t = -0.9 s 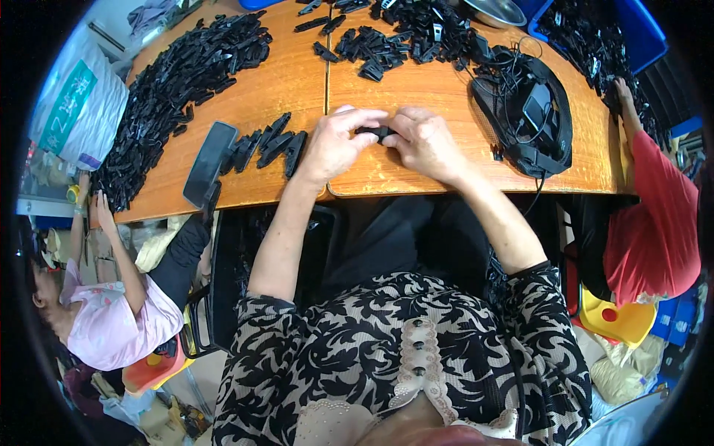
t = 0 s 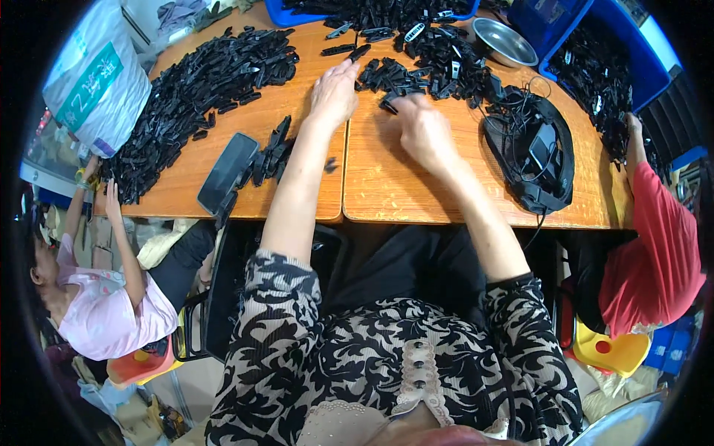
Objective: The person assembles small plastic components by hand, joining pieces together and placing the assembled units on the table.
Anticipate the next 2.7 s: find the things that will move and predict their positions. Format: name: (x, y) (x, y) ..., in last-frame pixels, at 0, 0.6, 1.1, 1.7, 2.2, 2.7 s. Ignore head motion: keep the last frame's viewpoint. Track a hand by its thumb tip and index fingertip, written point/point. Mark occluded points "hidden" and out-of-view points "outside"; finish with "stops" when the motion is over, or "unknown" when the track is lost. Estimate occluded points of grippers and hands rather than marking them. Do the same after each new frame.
black plastic clip assembly: (334, 172) (290, 182) (290, 182) (290, 182) (290, 182) hidden
long black plastic clip body: (380, 113) (393, 138) (387, 154) (389, 159) (390, 162) (345, 145)
small black plastic clip lever: hidden (430, 125) (425, 155) (430, 157) (414, 167) hidden
left hand: (341, 86)/(357, 63) (390, 137)/(387, 131) (371, 148)/(392, 135) (380, 164)/(389, 146) (387, 168)/(397, 145) (329, 128)/(346, 107)
right hand: (403, 122)/(396, 105) (441, 135)/(432, 119) (437, 159)/(436, 149) (429, 163)/(436, 154) (423, 177)/(425, 168) (414, 150)/(416, 138)

